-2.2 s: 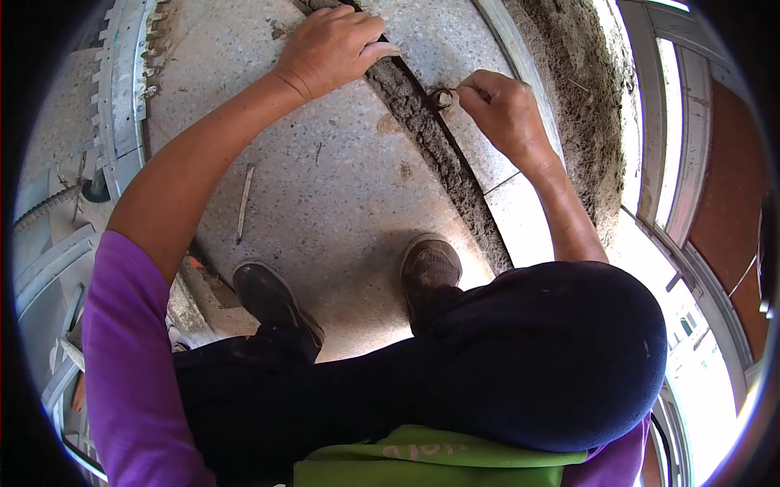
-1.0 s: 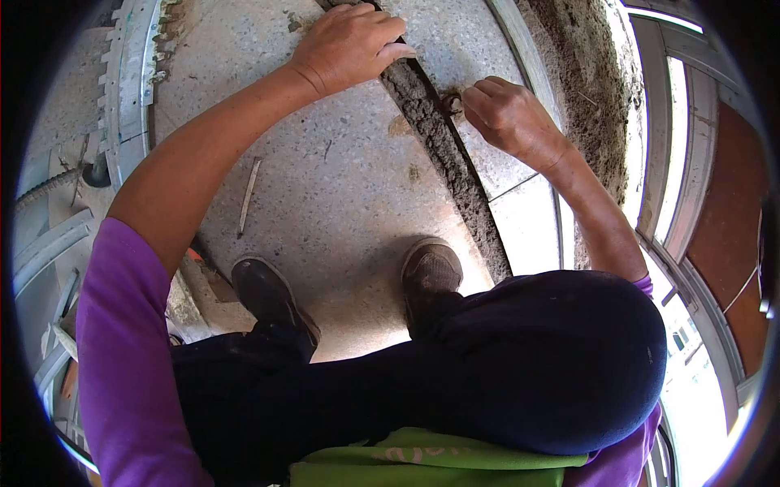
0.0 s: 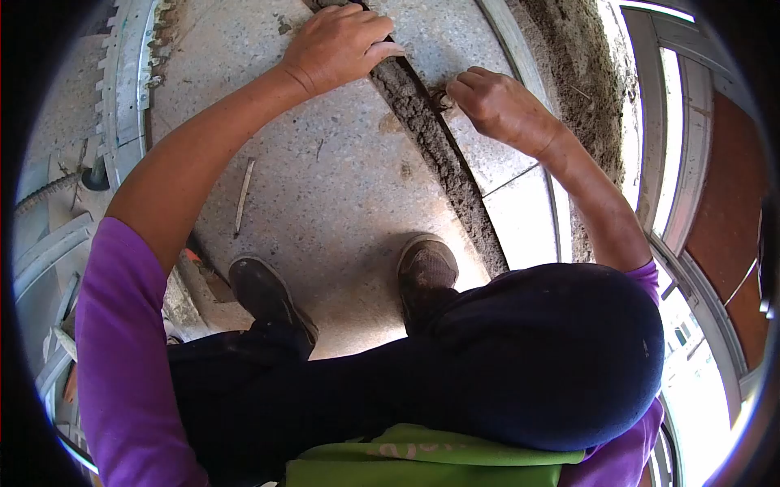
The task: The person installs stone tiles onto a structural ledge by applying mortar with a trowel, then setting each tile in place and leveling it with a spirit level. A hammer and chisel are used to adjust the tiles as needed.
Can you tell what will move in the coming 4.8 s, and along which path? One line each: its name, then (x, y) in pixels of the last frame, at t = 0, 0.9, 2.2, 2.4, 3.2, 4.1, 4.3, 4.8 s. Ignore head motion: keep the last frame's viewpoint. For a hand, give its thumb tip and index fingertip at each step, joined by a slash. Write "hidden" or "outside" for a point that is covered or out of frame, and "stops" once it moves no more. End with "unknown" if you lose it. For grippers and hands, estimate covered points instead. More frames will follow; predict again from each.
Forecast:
right hand: (461, 95)/(457, 94) (467, 101)/(459, 85) (467, 103)/(458, 96) (477, 98)/(469, 101) (466, 107)/(473, 110) (466, 121)/(463, 123) (464, 108)/(470, 110) (467, 108)/(463, 110)

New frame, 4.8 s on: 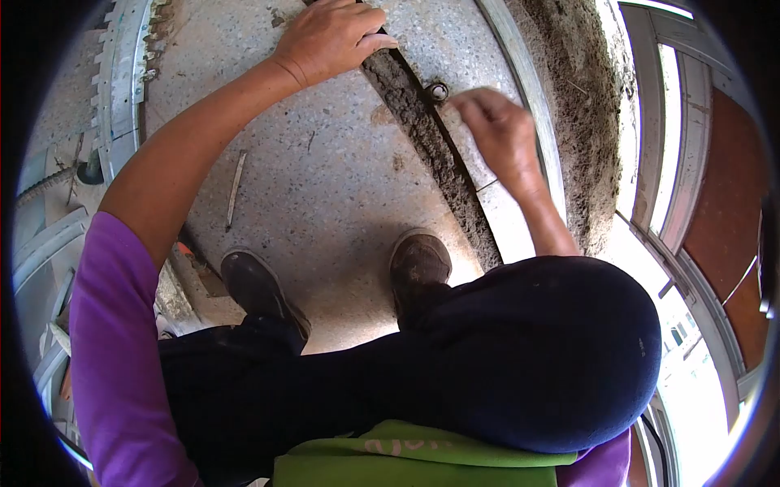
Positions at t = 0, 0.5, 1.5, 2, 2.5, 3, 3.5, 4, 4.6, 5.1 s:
thin metal chisel: (235, 189) (235, 189) (235, 189) (234, 193) (231, 89) outside hidden hidden outside outside
hammer with yellow and black handle: hidden hidden hidden hidden hidden (465, 335) (469, 345) (531, 283) (639, 117) (603, 98)
small dark nail: (444, 101) hidden hidden (327, 230) stops
left hand: (393, 41)/(368, 30) (390, 40)/(370, 27) (373, 59)/(351, 47) (245, 173)/(222, 166) (245, 62)/(254, 54) unknown
right hand: (460, 100)/(456, 102) (456, 88)/(449, 82) (333, 233)/(348, 225) (368, 227)/(377, 217) (540, 230)/(539, 236) (461, 330)/(469, 318) (454, 332)/(459, 326) (531, 302)/(536, 297) (633, 88)/(623, 78) (597, 56)/(591, 53)

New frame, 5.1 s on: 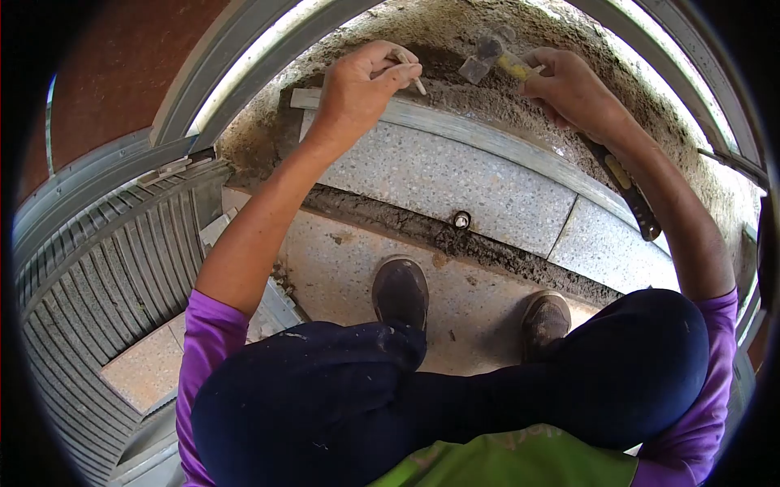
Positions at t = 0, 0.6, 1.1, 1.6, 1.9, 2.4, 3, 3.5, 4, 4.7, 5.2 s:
thin metal chisel: (411, 74) (431, 84) (431, 90) (430, 86) (430, 84) (428, 82) (429, 84) (407, 83) (397, 79) (398, 74) (402, 78)
hammer with yellow and black handle: (567, 116) (565, 134) (540, 129) (529, 128) (528, 126) (525, 122) (536, 122) (524, 125) (512, 117) (512, 120) (521, 116)
left hand: (412, 71)/(414, 65) (432, 83)/(438, 74) (434, 93)/(432, 87) (437, 94)/(431, 92) (439, 93)/(434, 90) (437, 86)/(432, 84) (434, 86)/(430, 80) (410, 85)/(409, 79) (409, 84)/(406, 79) (408, 80)/(404, 77) (402, 81)/(397, 82)
right hand: (523, 86)/(522, 79) (526, 101)/(524, 97) (499, 97)/(495, 90) (487, 104)/(491, 105) (485, 101)/(484, 102) (483, 96)/(482, 100) (489, 93)/(490, 99) (475, 96)/(467, 88) (463, 89)/(475, 102) (464, 89)/(467, 97) (469, 90)/(474, 96)

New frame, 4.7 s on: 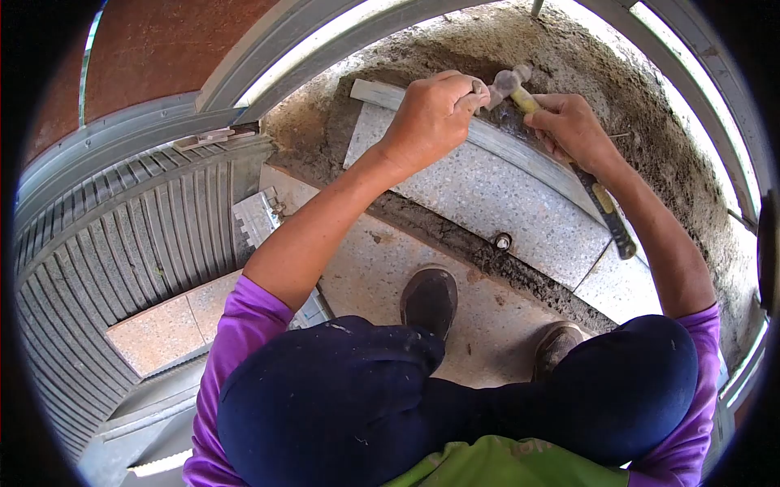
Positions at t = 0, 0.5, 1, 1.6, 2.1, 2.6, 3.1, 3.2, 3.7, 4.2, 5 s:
thin metal chisel: (477, 91) (477, 94) (511, 111) (516, 118) (511, 119) (528, 127) stops
hammer with yellow and black handle: (570, 156) (580, 154) (610, 161) (638, 181) (625, 183) (609, 184) (609, 174) stops
left hand: (485, 99)/(480, 94) (476, 97)/(470, 97) (515, 112)/(514, 104) (514, 119)/(517, 112) (503, 116)/(506, 111) (529, 126)/(528, 122) stops
right hand: (531, 116)/(532, 124) (535, 118)/(538, 125) (564, 99)/(570, 111) (602, 109)/(601, 121) (596, 143)/(587, 122) (579, 146)/(571, 125) (578, 144)/(568, 131) (576, 146)/(565, 133) (570, 144)/(561, 135) (567, 138)/(557, 128) (575, 135)/(567, 120)

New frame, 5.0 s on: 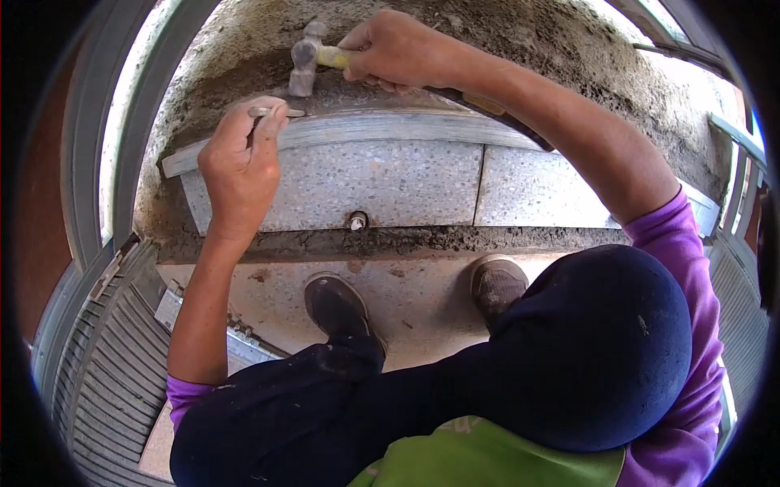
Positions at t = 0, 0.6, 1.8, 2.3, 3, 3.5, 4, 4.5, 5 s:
thin metal chisel: (277, 112) (273, 113) (270, 121) (271, 117) (271, 117) (267, 118) (265, 118) (261, 116) (203, 132)
hammer with yellow and black handle: (427, 84) (425, 85) (428, 87) (427, 75) (421, 77) (423, 84) (432, 86) (427, 85) (477, 18)
left hand: (274, 112)/(276, 105) (270, 111)/(273, 106) (275, 119)/(275, 114) (270, 117)/(272, 112) (273, 115)/(272, 114) (270, 117)/(271, 114) (275, 116)/(270, 115) (272, 119)/(268, 119) (199, 126)/(203, 121)
right hand: (351, 72)/(343, 60) (345, 77)/(337, 66) (334, 70)/(346, 79) (330, 50)/(352, 65) (345, 79)/(336, 71) (343, 79)/(331, 70) (343, 80)/(331, 67) (345, 81)/(337, 74) (375, 12)/(384, 17)

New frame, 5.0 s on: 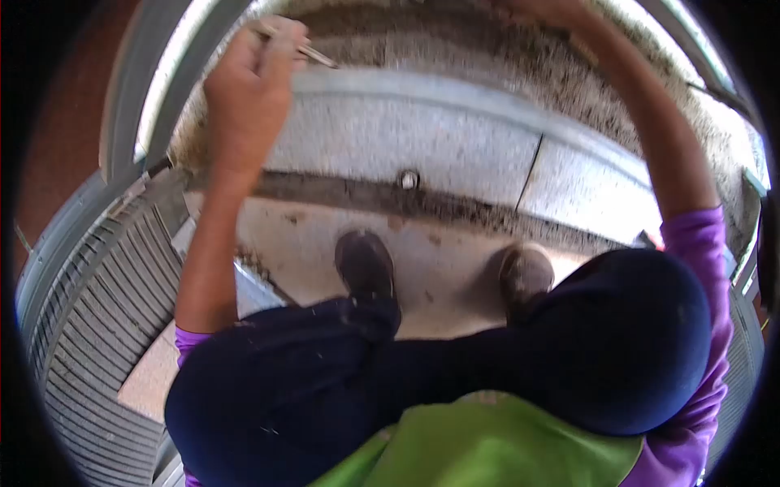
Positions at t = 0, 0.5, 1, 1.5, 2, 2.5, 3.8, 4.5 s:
thin metal chisel: (296, 46) (297, 245) (303, 248) stops
hammer with yellow and black handle: (555, 22) (612, 87) (577, 52) (537, 20) stops
long aluminum straightedge: (545, 123) (545, 123) (545, 123) (547, 123) (527, 123) (528, 125) (524, 124) (519, 123)
left hand: (294, 39)/(297, 38) (301, 233)/(292, 235) (312, 202)/(284, 207) (311, 103)/(309, 64) (288, 100)/(301, 64) (278, 99)/(294, 64) (275, 97)/(288, 65) (287, 97)/(299, 65)
right hand: outside (604, 20)/(601, 30) (527, 242)/(522, 210) (593, 197)/(600, 175) (662, 199)/(666, 172) (672, 209)/(676, 184) (681, 217)/(688, 195) (685, 219)/(692, 198)

